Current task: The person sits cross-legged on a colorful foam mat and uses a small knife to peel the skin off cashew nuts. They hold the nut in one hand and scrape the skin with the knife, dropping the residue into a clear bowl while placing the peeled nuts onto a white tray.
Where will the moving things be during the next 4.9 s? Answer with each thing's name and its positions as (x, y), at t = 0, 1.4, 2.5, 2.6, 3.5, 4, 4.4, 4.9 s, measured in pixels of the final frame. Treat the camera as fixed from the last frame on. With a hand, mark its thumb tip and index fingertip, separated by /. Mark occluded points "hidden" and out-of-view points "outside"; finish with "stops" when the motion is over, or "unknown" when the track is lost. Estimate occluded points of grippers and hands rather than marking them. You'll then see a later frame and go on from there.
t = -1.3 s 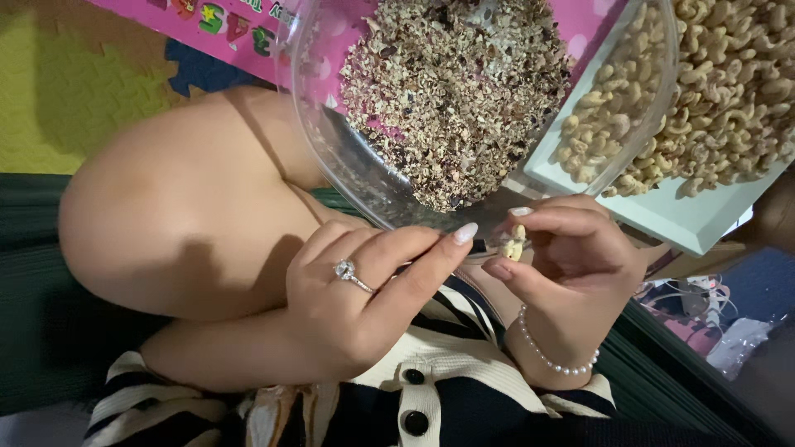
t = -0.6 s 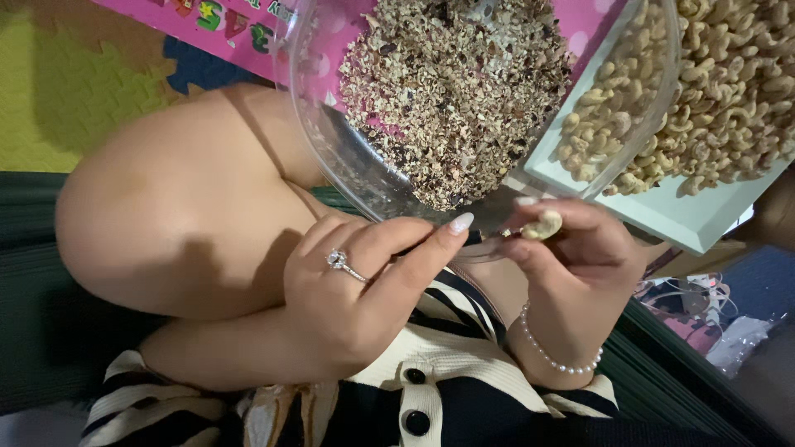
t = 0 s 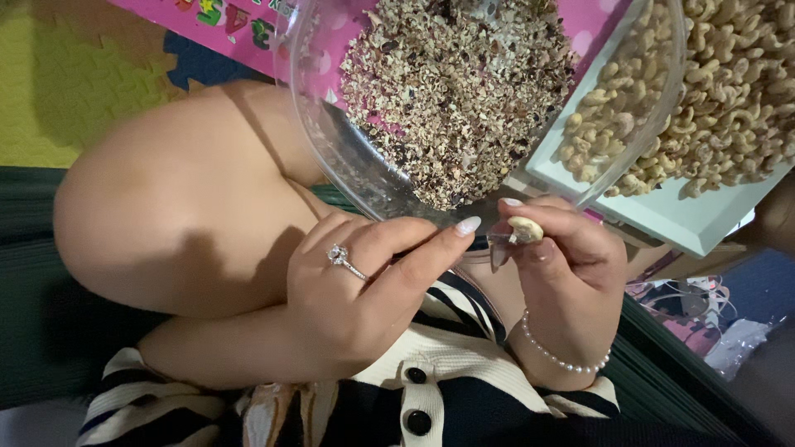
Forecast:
small black-handled knife: (477, 242) (482, 235) (480, 245) (476, 241) (479, 242) (467, 228) (473, 234) (471, 235)
pale cashew nut: (525, 230) (522, 224) (524, 232) (519, 231) (525, 229) (505, 237) (515, 227) (507, 233)
left hand: (449, 244)/(465, 231) (462, 243)/(472, 222) (462, 254)/(469, 233) (460, 257)/(468, 230) (452, 257)/(469, 231) (440, 233)/(452, 215) (451, 245)/(460, 226) (449, 246)/(457, 225)
right hand: (536, 250)/(513, 218) (516, 237)/(538, 236) (528, 249)/(536, 242) (526, 247)/(534, 240) (527, 246)/(540, 243) (509, 253)/(519, 247) (517, 245)/(530, 240) (511, 250)/(524, 246)

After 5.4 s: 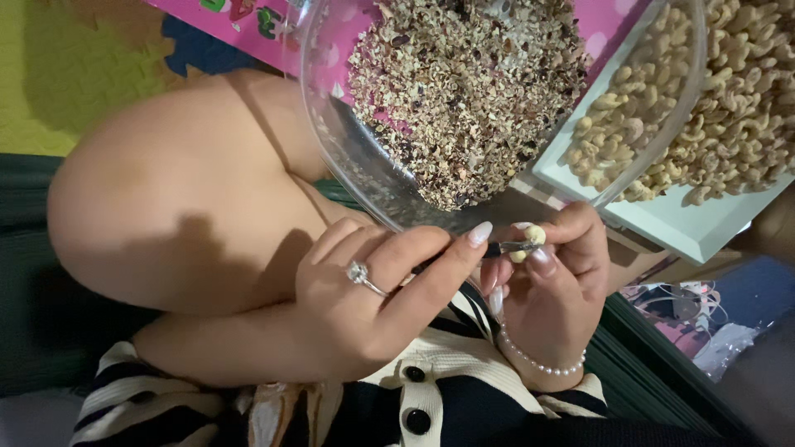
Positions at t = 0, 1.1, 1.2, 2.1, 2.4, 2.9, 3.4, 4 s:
small black-handled knife: (491, 250) (490, 245) (489, 241) (476, 247) (478, 263) (410, 238) (402, 248) (388, 329)
pale cashew nut: (529, 241) (530, 236) (529, 235) (552, 227) (555, 240) hidden hidden hidden
left hand: (466, 262)/(479, 239) (476, 261)/(479, 236) (475, 262)/(480, 234) (445, 264)/(469, 233) (454, 278)/(478, 250) (391, 264)/(403, 232) (388, 275)/(399, 239) (362, 359)/(396, 316)
right hand: (537, 256)/(540, 250) (538, 253)/(542, 245) (536, 252)/(539, 242) (556, 249)/(551, 237) (553, 265)/(553, 229) (506, 181)/(498, 161) outside (713, 84)/(737, 87)

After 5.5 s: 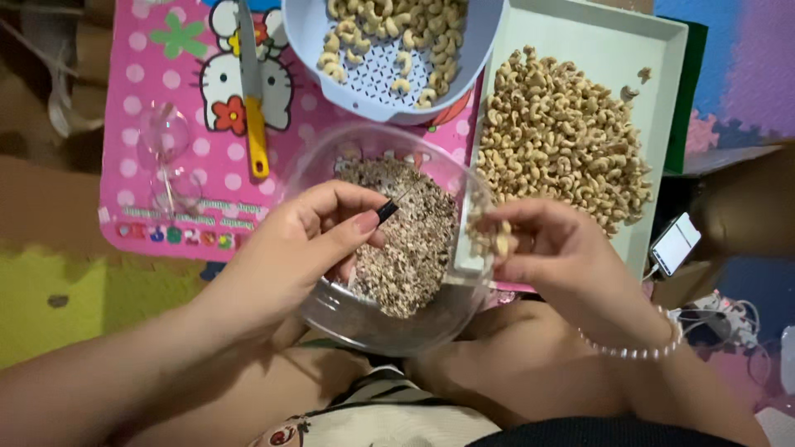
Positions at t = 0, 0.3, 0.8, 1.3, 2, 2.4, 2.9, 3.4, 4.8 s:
small black-handled knife: (385, 212) (385, 204) (343, 223) (344, 240) (367, 255) (369, 266) (368, 267) (374, 271) (369, 265)
cashew nut with brown skin: (502, 241) (460, 256) (415, 243) (417, 243) (406, 254) stops
left hand: (374, 229)/(388, 215) (372, 217)/(391, 205) (344, 229)/(354, 220) (338, 247)/(351, 236) (363, 268)/(363, 246) (363, 277)/(370, 260) (366, 283)/(358, 257) (335, 304)/(358, 256) (336, 285)/(356, 253)
right hand: (495, 270)/(486, 230) (457, 285)/(457, 245) (412, 268)/(422, 230) (428, 248)/(419, 232) (396, 285)/(408, 241) (385, 295)/(400, 241) (394, 281)/(402, 234) (398, 276)/(408, 248) (393, 277)/(407, 244)

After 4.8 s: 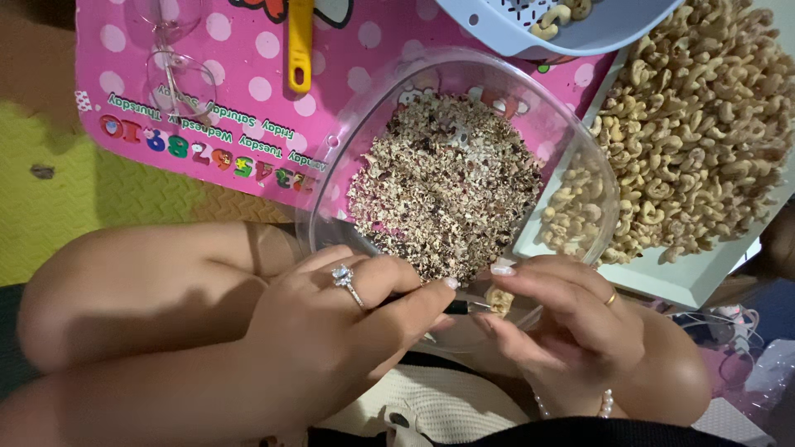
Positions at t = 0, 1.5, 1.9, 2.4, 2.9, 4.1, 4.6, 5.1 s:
small black-handled knife: (457, 307) (454, 306) (455, 308) (457, 305) (458, 300) (454, 299) (464, 324) (466, 329)
left hand: (406, 317)/(445, 291) (441, 322)/(443, 295) (441, 324)/(443, 297) (425, 314)/(443, 288) (426, 320)/(447, 290) (425, 321)/(444, 287) (461, 339)/(460, 308) (448, 347)/(458, 309)
right hand: (479, 319)/(506, 281) (473, 319)/(512, 272) (478, 315)/(509, 274) (478, 316)/(507, 279) (478, 310)/(506, 279) (472, 328)/(510, 282) (489, 338)/(525, 297) (487, 354)/(521, 302)

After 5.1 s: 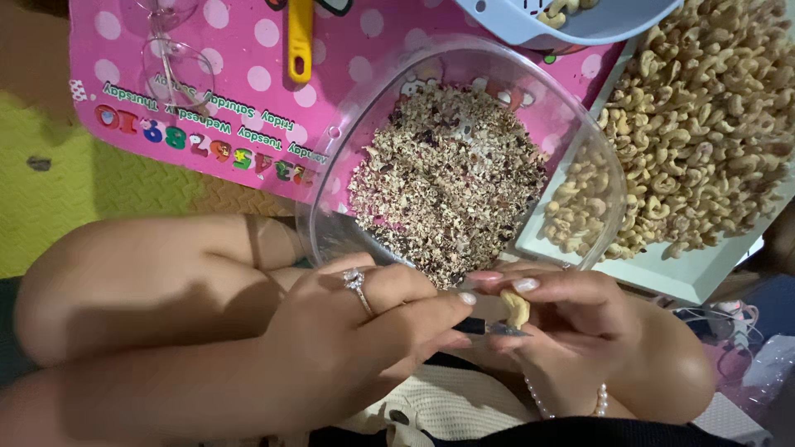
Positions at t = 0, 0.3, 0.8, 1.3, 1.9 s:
small black-handled knife: (471, 325) (470, 328) (468, 313) (463, 302) (462, 305)
left hand: (451, 344)/(463, 305) (447, 351)/(457, 305) (438, 343)/(455, 296) (448, 319)/(456, 287) (451, 321)/(454, 291)
right hand: (492, 351)/(527, 298) (491, 342)/(528, 292) (484, 329)/(524, 291) (490, 326)/(530, 287) (504, 317)/(539, 289)

